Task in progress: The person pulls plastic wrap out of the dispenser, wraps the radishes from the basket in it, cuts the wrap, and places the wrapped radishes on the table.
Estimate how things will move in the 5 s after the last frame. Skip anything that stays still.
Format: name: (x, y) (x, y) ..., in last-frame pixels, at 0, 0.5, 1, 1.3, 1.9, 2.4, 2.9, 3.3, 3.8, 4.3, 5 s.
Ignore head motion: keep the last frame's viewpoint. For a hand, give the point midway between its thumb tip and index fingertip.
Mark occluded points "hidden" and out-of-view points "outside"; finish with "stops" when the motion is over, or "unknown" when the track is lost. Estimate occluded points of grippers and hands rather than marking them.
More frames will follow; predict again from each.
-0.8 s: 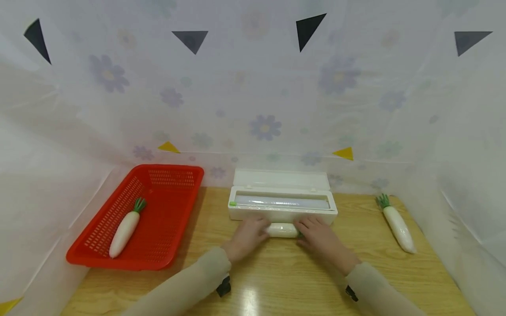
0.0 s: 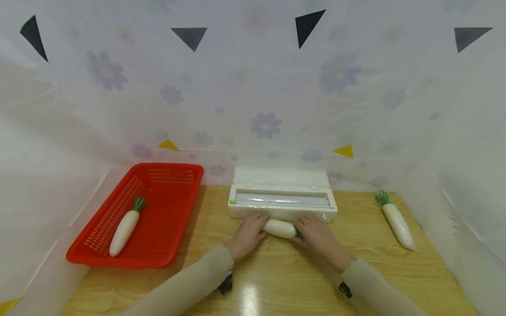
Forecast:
white radish with green top: (283, 229) (279, 234) (282, 244) (283, 254) (281, 250) (280, 246) (280, 240) (279, 243) (281, 248) (281, 244) (280, 240)
left hand: (271, 225) (268, 230) (271, 243) (271, 251) (270, 251) (268, 245) (267, 239) (265, 245) (267, 250) (265, 245) (264, 244)
right hand: (295, 233) (292, 239) (293, 245) (292, 255) (293, 250) (294, 246) (294, 243) (294, 242) (297, 247) (298, 246) (298, 243)

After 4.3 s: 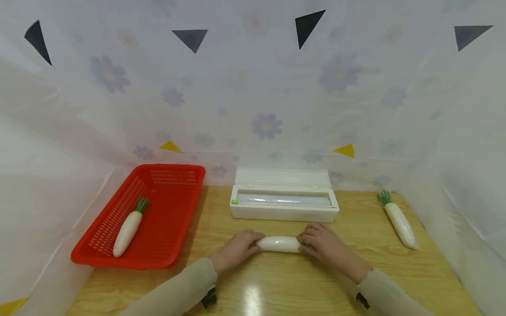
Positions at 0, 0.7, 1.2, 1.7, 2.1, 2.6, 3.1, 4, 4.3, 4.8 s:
left hand: (267, 244) (266, 244) (266, 248) (265, 244) (264, 241) (269, 242) (269, 244) (254, 240) (258, 236) (273, 238)

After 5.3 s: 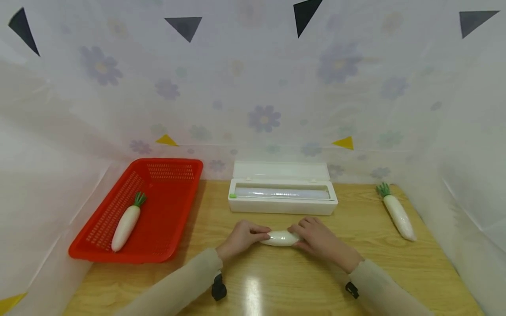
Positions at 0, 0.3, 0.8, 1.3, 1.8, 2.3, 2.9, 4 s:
left hand: (274, 234) (272, 233) (259, 231) (260, 231) (259, 231) (260, 231) stops
right hand: (293, 238) (298, 232) (312, 233) (312, 236) (312, 232) (311, 231) (310, 232) (309, 228)

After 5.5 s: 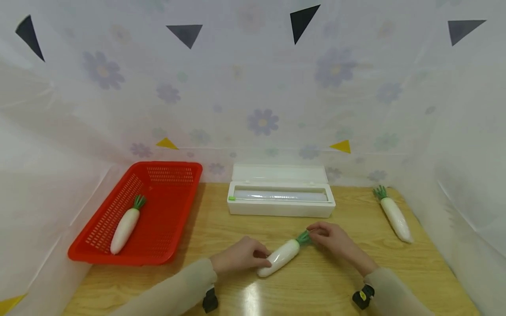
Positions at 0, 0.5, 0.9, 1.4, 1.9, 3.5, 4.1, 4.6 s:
white radish with green top: (283, 255) (288, 256) (293, 260) (294, 260) (292, 259) hidden (377, 208) (372, 210)
left hand: (275, 264) (280, 270) (290, 275) (292, 276) (280, 263) (253, 232) (249, 232) (246, 232)
right hand: (311, 233) (309, 237) (298, 250) (297, 252) (294, 252) unknown

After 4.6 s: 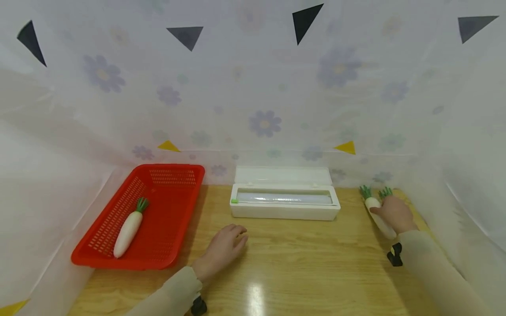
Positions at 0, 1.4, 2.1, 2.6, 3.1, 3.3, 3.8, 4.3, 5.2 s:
clear plastic wrap sheet: hidden hidden (284, 200) (285, 200) (284, 200) (284, 199) (284, 198) (285, 194) (286, 190)
left hand: (248, 236) (252, 227) (243, 199) (246, 201) (245, 198) (245, 196) (247, 196) (245, 188) (242, 183)
right hand: (379, 214) (368, 199) (332, 202) (330, 204) (329, 203) (329, 201) (328, 200) (331, 192) (336, 184)

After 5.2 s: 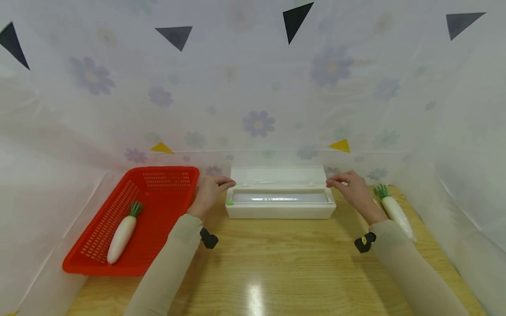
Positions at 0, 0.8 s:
left hand: (237, 184) (233, 172)
right hand: (331, 183) (337, 171)

